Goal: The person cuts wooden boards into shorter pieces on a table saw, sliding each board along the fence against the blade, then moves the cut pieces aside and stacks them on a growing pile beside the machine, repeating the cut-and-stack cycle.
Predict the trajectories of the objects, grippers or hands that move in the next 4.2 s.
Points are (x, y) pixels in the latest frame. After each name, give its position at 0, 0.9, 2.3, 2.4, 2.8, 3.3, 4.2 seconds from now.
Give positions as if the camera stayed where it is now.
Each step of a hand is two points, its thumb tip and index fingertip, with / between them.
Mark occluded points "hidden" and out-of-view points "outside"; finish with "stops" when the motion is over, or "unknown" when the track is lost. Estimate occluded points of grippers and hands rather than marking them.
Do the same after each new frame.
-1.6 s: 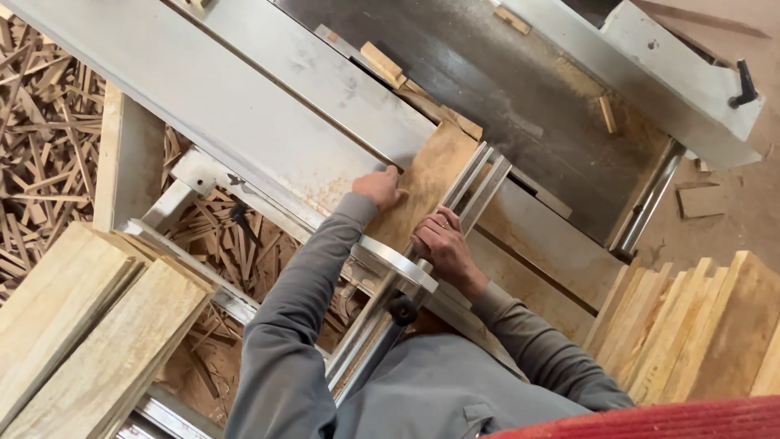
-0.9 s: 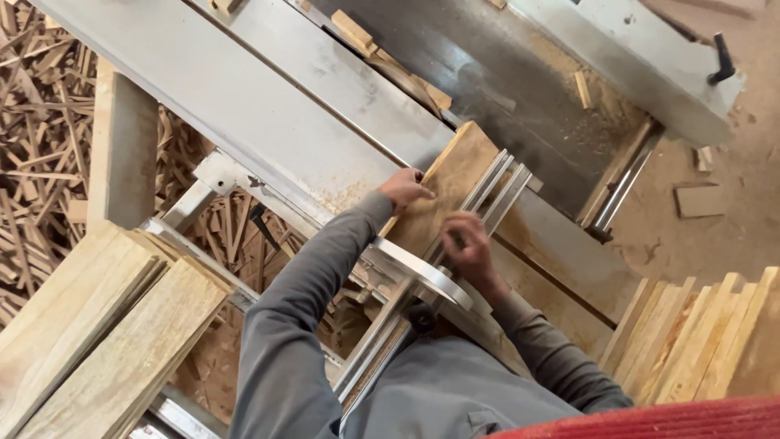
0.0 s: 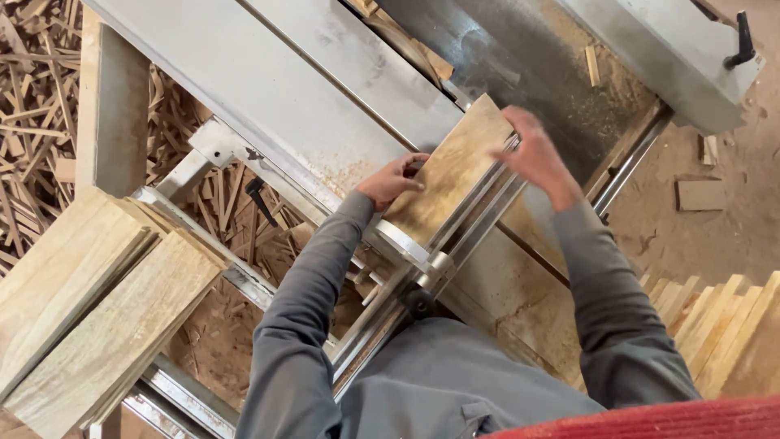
sliding saw table with metal fence: (378, 165) (378, 165) (378, 165) (378, 165) (387, 146) (389, 148) (382, 145)
left hand: (423, 186)/(434, 157) (424, 190)/(420, 171) (423, 218)/(400, 197) (422, 217)/(401, 197) (423, 214)/(406, 195) (419, 212)/(404, 193) (421, 209)/(399, 186)
right hand: (485, 160)/(499, 114) (484, 142)/(495, 127) (500, 135)/(498, 131) (494, 133)/(498, 125) (429, 211)/(433, 194) (429, 209)/(433, 194) (434, 215)/(442, 215)

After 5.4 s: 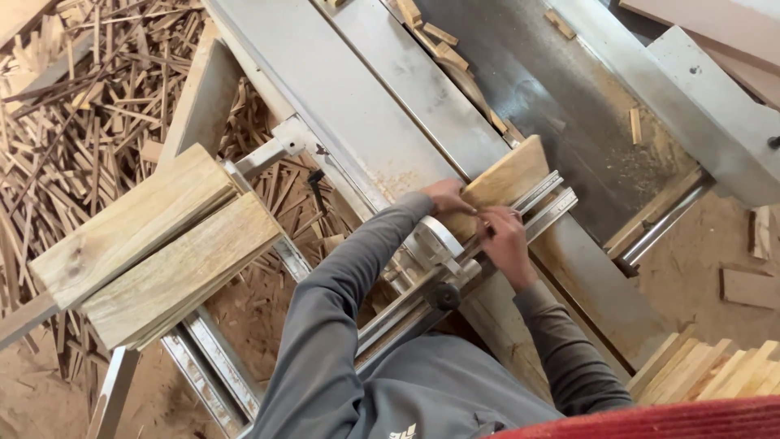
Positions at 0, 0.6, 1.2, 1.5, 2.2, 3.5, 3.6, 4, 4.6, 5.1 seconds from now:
pair of pale wooden boards: (497, 185) (330, 201) (169, 264) (155, 246) (198, 232) stops
pair of brown-faced wooden boards: hidden hidden hidden hidden outside (661, 371) (624, 357) (680, 240) (534, 159) (512, 175)
sliding saw table with metal fence: (445, 159) (445, 159) (445, 159) (445, 159) (444, 179) (430, 172) (431, 174) (437, 167) stops
left hand: (474, 214)/(468, 201) (282, 242)/(286, 215) (200, 308)/(154, 272) (198, 301)/(154, 263) outside/(385, 405) (373, 394)/(378, 361) (402, 391)/(410, 357) (631, 303)/(633, 244) (498, 176)/(507, 142) (485, 182)/(496, 154)
right hand: (481, 220)/(484, 215) (434, 187)/(409, 157) (264, 256)/(237, 194) (273, 246)/(251, 196) outside outside/(650, 393) (639, 411)/(613, 365) (567, 313)/(610, 296) (551, 210)/(573, 189) (558, 101)/(560, 100)

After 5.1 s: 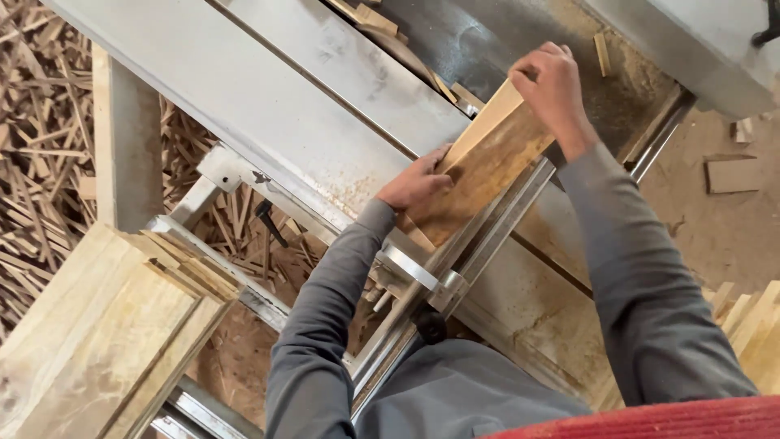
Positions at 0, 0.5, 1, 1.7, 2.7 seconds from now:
pair of brown-faced wooden boards: (478, 165) (451, 160) (464, 168) stops
small wooden offcut strip: (468, 96) (468, 96) (494, 51) (451, 53) (451, 53)
thin wooden offcut sliver: (445, 88) (445, 88) (445, 88) (484, 57) hidden
left hand: (449, 182)/(455, 144) (420, 179)/(424, 142) (440, 201)/(433, 159) (442, 199)/(433, 157) (436, 196)/(436, 175)
right hand: (513, 72)/(515, 69) (473, 80)/(476, 73) (479, 48)/(492, 36) (483, 57)/(488, 45) (502, 100)/(509, 93)

